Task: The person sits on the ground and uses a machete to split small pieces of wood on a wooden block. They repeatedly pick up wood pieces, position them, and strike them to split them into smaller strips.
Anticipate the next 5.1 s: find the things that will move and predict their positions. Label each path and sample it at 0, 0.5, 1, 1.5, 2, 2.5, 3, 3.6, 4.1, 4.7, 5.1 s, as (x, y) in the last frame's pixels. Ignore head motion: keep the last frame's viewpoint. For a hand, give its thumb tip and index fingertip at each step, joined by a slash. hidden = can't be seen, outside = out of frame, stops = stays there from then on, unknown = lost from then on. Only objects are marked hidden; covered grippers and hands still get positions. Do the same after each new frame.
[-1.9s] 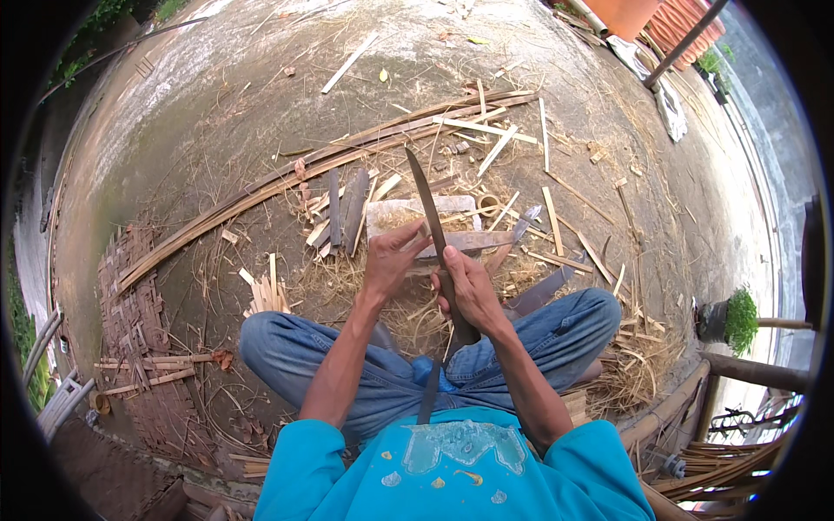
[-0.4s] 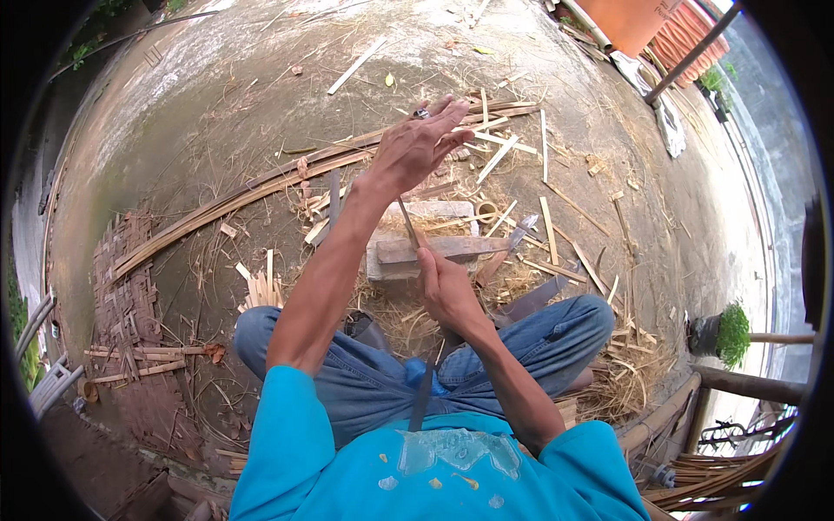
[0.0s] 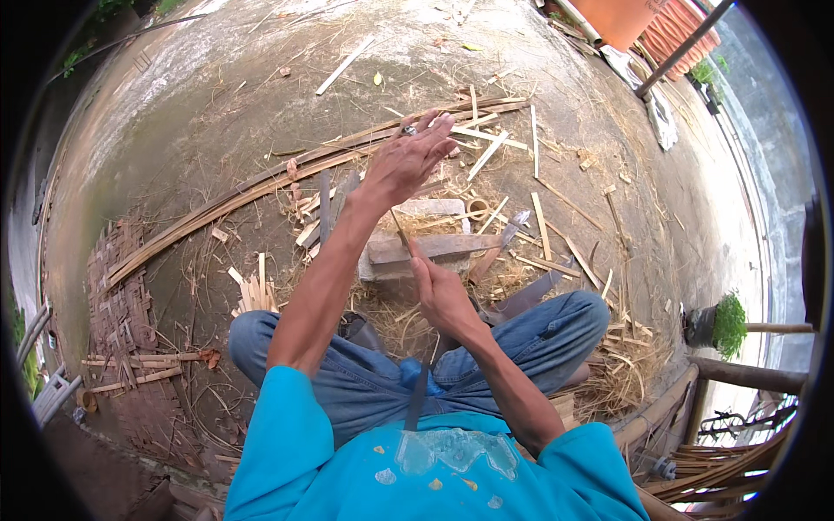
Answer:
machete with dark blade: (408, 245) (417, 222) (425, 226) (420, 228) (414, 238) (412, 240) (457, 256) (434, 247) (423, 243) (414, 242) (413, 241)
tan flat bamboo strip: hidden hidden hidden (416, 202) (426, 206) (424, 206) (498, 210) (497, 219) stops
left hand: (450, 159)/(445, 132) (388, 192)/(395, 217) (419, 188)/(411, 227) (416, 184)/(406, 212) (424, 189)/(400, 202) (425, 190)/(409, 200) (383, 209)/(390, 218) (404, 230)/(401, 222) (412, 237)/(405, 235) (411, 237)/(407, 230) (411, 237)/(408, 229)
right hand: (414, 266)/(412, 245) (420, 232)/(413, 228) (427, 228)/(426, 212) (421, 238)/(420, 243) (422, 251)/(425, 258) (420, 258)/(425, 256) (451, 260)/(443, 273) (428, 260)/(422, 261) (428, 253)/(416, 279) (423, 248)/(411, 283) (422, 247)/(410, 280)

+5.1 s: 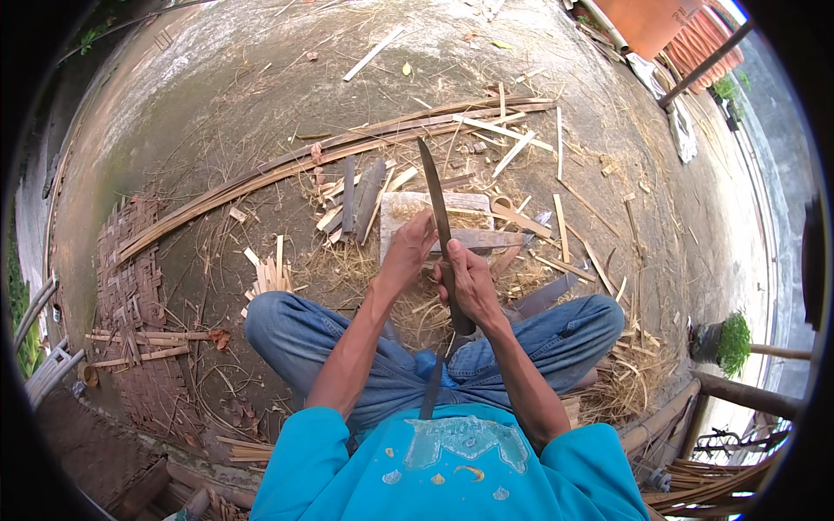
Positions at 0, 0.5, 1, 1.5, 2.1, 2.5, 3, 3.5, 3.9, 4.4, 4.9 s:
machete with dark blade: (444, 234) (445, 231) (460, 256) (397, 251) (398, 254) (429, 265) (395, 257) (423, 260) (415, 260) (450, 253) (458, 242)
pale flat bamboo strip: (433, 225) (434, 225) (403, 226) (401, 237) (401, 236) (401, 236) (402, 238) (400, 236) (397, 236) (404, 218) (440, 240)
left hand: (440, 231)/(437, 222) (441, 233)/(437, 224) (392, 208)/(396, 206) (386, 232)/(383, 252) (380, 227)/(378, 248) (387, 233)/(384, 251) (379, 233)/(378, 250) (381, 230)/(378, 244) (382, 229)/(378, 243) (415, 224)/(420, 227) (439, 260)/(442, 281)
right hand: (453, 241)/(438, 274) (452, 241)/(434, 243) (452, 273)/(454, 275) (412, 281)/(407, 294) (410, 283)/(408, 294) (436, 283)/(428, 301) (412, 283)/(409, 291) (426, 275)/(424, 291) (431, 285)/(428, 302) (449, 276)/(443, 288) (470, 258)/(484, 258)

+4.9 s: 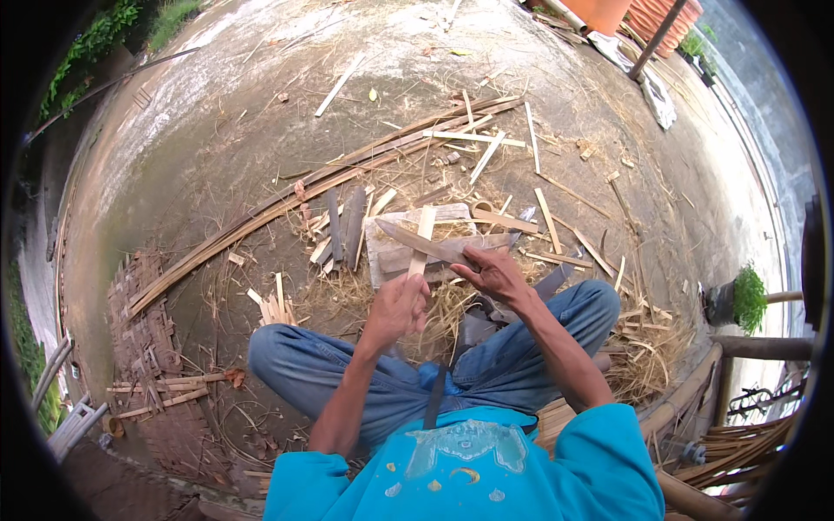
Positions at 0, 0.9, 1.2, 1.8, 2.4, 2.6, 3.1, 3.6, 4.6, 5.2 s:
machete with dark blade: (440, 253) (485, 245) (430, 252) (480, 228) (452, 233) (446, 252) (428, 247) stops
pale flat bamboo strip: (420, 254) (413, 304) (399, 287) (432, 279) (411, 239) (413, 239) (419, 241) stops
left hand: (421, 273)/(428, 293) (400, 320)/(408, 341) (396, 310)/(405, 327) (423, 304)/(421, 300) (420, 251)/(415, 235) stops
right hand: (454, 267)/(469, 264) (479, 259)/(486, 268) (439, 276)/(454, 278) (458, 243)/(455, 252) (435, 260)/(437, 241) (448, 264)/(436, 281) (439, 250)/(430, 286) (438, 250)/(429, 285) (433, 252)/(423, 271) (437, 253)/(423, 258)

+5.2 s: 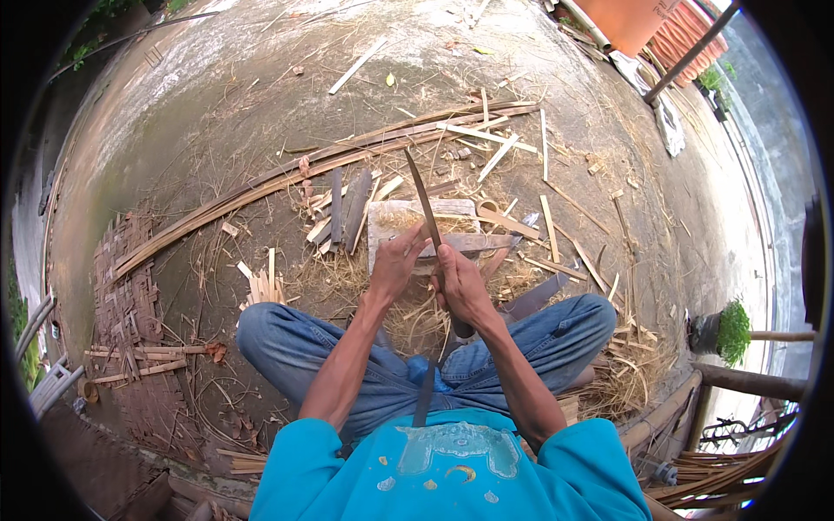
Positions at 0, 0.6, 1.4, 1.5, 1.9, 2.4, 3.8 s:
machete with dark blade: (435, 237) (432, 240) (450, 230) (454, 224) (456, 230) (459, 229) (452, 221)
pale flat bamboo strip: (425, 231) (420, 228) (431, 230) (428, 216) (439, 226) (446, 219) (441, 212)
left hand: (426, 240)/(423, 221) (425, 244)/(414, 218) (378, 244)/(361, 227) (373, 240)/(356, 225) (377, 237)/(365, 228) (381, 240)/(373, 239) (449, 199)/(441, 209)
right hand: (442, 246)/(426, 249) (440, 247)/(432, 244) (459, 236)/(446, 258) (458, 238)/(445, 259) (464, 238)/(450, 256) (464, 241)/(446, 249) (459, 228)/(454, 219)

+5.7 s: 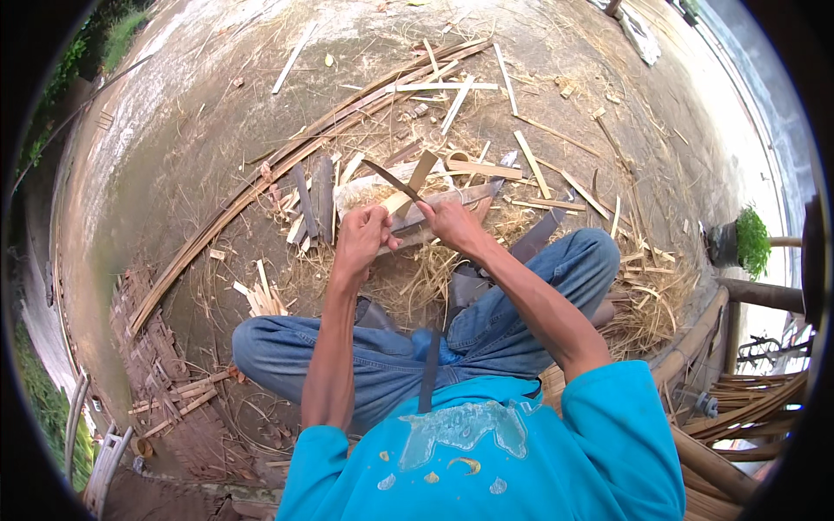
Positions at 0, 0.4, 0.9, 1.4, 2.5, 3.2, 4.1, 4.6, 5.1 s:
machete with dark blade: (414, 197) (406, 206) (411, 213) (411, 214) (422, 237) (431, 232) (442, 211) (445, 206) (454, 210)
pale flat bamboo strip: (392, 206) (380, 197) (404, 180) (394, 180) (365, 217) (379, 238) (379, 209) (411, 217) (390, 217)
thin cream bamboo strip: (420, 177) (417, 171) (422, 162) (413, 175) hidden (386, 220) (406, 212) (419, 207) (396, 203)
left hand: (384, 207)/(391, 227) (377, 195)/(375, 207) (432, 168)/(422, 156) (412, 167)/(406, 164) (361, 205)/(356, 198) (378, 235)/(385, 249) (374, 230)/(379, 238) (404, 234)/(404, 242) (378, 219)/(389, 236)
right hand: (418, 204)/(436, 225) (412, 215)/(428, 230) (409, 218)/(423, 229) (412, 223)/(424, 224) (401, 255)/(405, 263) (426, 263)/(434, 242) (436, 239)/(443, 217) (421, 219)/(427, 216) (434, 224)/(439, 229)

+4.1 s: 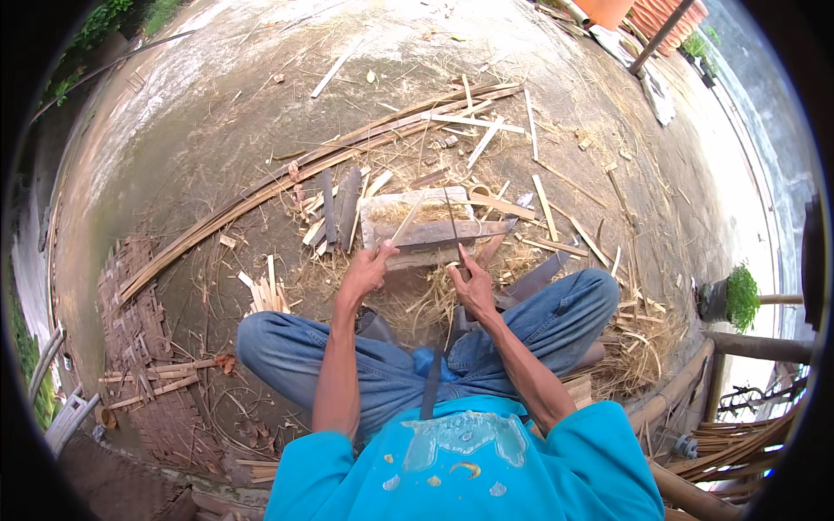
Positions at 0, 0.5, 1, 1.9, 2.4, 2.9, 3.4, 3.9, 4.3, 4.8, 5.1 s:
machete with dark blade: (457, 242) (464, 237) (472, 242) (467, 243) (433, 248) (459, 273) (458, 278) (469, 269) (482, 252) (429, 274) (419, 273)
pale flat bamboo strip: (400, 231) (432, 242) (411, 239) (382, 285) (400, 277) (397, 277) (404, 278) (391, 240) (391, 254) (375, 247) (374, 232)
thin cream bamboo strip: (425, 237) (439, 234) (417, 228) (374, 224) (393, 219) (429, 250) (423, 257) (441, 232) (448, 227) stops
left hand: (393, 250)/(395, 259) (424, 256)/(422, 265) (401, 239)/(407, 257) (372, 233)/(386, 237) (386, 235)/(395, 235) (353, 233)/(372, 239) (358, 237)/(384, 237) (398, 251)/(406, 251) (381, 272)/(376, 272) (360, 249)/(347, 229) (350, 227)/(353, 231)
right hand: (449, 268)/(457, 248) (442, 245)/(446, 244) (452, 252)/(455, 258) (447, 257)/(450, 268) (415, 267)/(417, 271) (440, 295)/(442, 294) (444, 301)/(445, 299) (448, 277)/(448, 279) (462, 261)/(467, 262) (426, 298)/(439, 291) (418, 292)/(428, 296)

